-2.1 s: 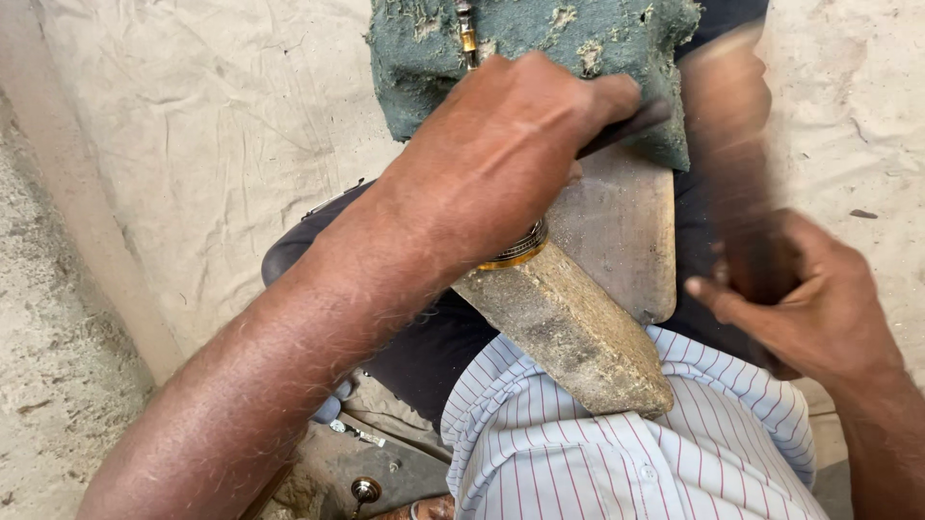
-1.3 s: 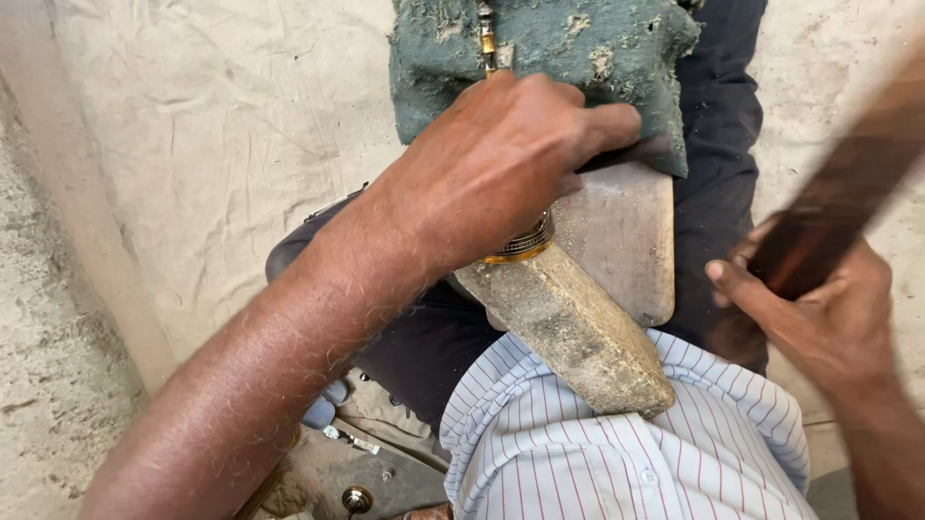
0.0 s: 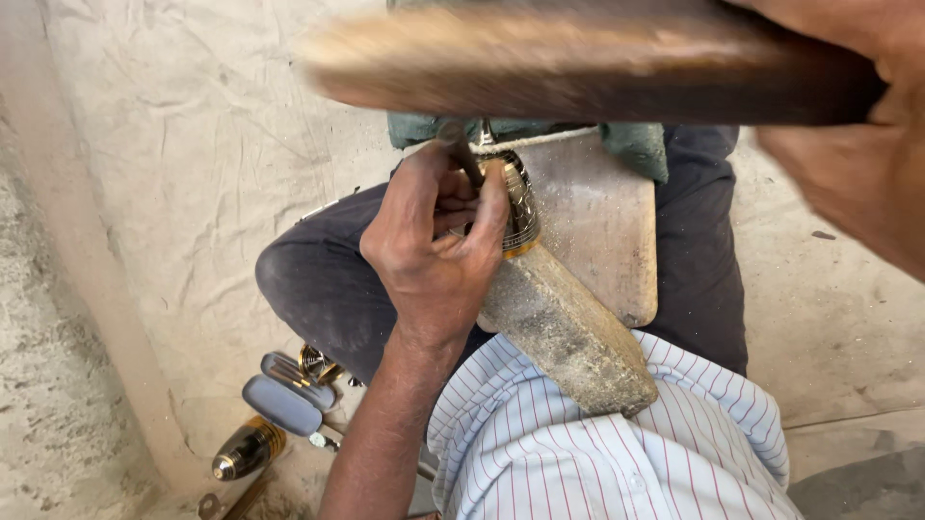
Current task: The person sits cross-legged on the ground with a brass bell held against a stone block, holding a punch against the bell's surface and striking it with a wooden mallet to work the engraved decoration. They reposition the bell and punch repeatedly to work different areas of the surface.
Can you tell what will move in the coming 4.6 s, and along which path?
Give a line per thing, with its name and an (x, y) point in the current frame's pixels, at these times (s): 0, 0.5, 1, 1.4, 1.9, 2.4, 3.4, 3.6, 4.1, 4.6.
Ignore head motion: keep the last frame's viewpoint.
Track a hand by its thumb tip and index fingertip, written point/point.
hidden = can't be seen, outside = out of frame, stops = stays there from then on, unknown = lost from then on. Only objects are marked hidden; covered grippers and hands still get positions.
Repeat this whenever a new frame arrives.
wooden mallet: (593, 65) (884, 121) (726, 166) (708, 232) (715, 244) (706, 151) (470, 66) (616, 70) (787, 122) (795, 173)
dark steel punch: (464, 155) (543, 129) (571, 143) (601, 187) (601, 200) (542, 160) (435, 198) (434, 187) (516, 133) (569, 163)
left hand: (497, 168)/(465, 150) (541, 170)/(535, 106) (549, 180)/(572, 119) (559, 179)/(609, 163) (553, 195)/(614, 168) (536, 193)/(536, 138) (484, 194)/(453, 196) (493, 181)/(455, 164) (529, 177)/(508, 111) (550, 199)/(570, 139)
right hand: (741, 161)/(758, 75) (767, 179)/(806, 102) (701, 244)/(725, 203) (683, 302)/(710, 282) (696, 298)/(723, 288) (729, 209)/(763, 146) (701, 155)/(716, 133) (703, 121)/(715, 113) (708, 180)/(727, 114) (712, 242)/(740, 229)

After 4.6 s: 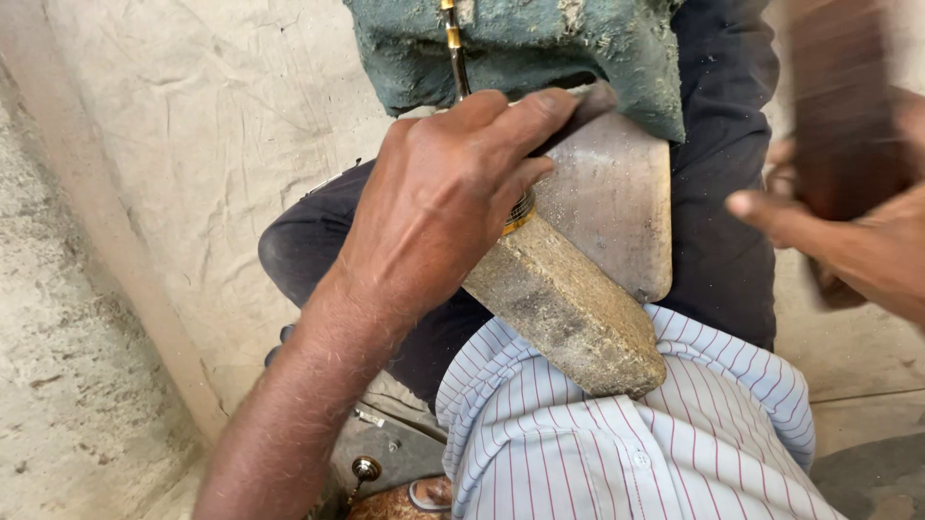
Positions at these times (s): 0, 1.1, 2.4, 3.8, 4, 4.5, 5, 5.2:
wooden mallet: (843, 123) (892, 193) (669, 59) (704, 162) (757, 173) (696, 234) (869, 168) (888, 128)
dark steel punch: (567, 127) (510, 123) (451, 170) (589, 152) (608, 167) (608, 233) (518, 132) (520, 129)
left hand: (547, 168)/(566, 100) (521, 174)/(505, 101) (483, 169)/(442, 145) (551, 189)/(577, 129) (557, 187)/(584, 150) (552, 201)/(603, 197) (530, 175)/(505, 117) (527, 174)/(505, 119)
right hand: (740, 206)/(773, 190) (778, 239)/(816, 192) (792, 73)/(788, 31) (727, 230)/(746, 208) (706, 246)/(726, 241) (694, 271)/(719, 254) (776, 234)/(798, 202) (804, 188)/(818, 154)

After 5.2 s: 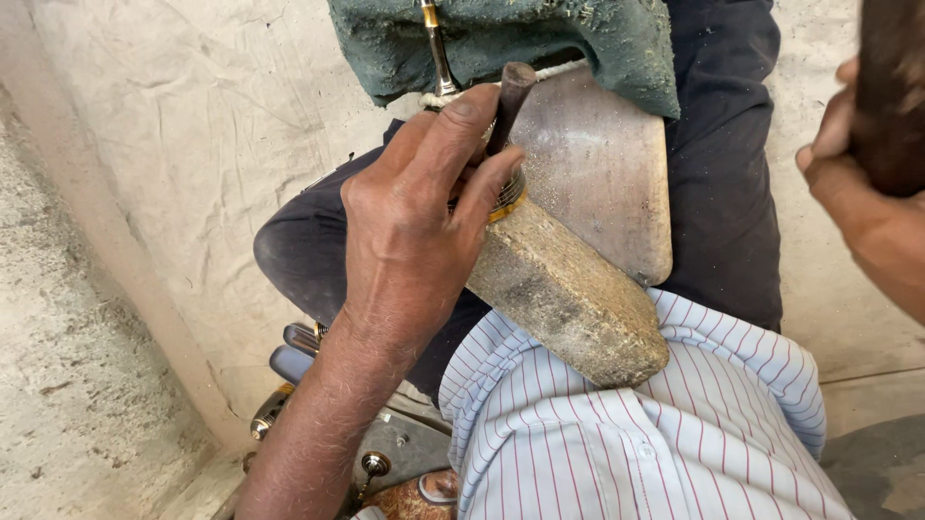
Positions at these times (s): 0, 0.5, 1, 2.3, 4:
wooden mallet: (893, 94) (797, 38) (820, 46) (558, 127) hidden
dark steel punch: (507, 111) (485, 144) (481, 127) (409, 159) (514, 77)
engraved brass bell: (506, 191) (506, 191) (506, 191) (468, 168) (486, 179)
left hand: (517, 158)/(490, 101) (503, 164)/(469, 124) (508, 156)/(472, 121) (423, 178)/(397, 137) (519, 136)/(497, 55)
right hand: (808, 162)/(820, 125) (818, 120)/(825, 75) (826, 128)/(828, 81) (604, 249)/(584, 196) unknown

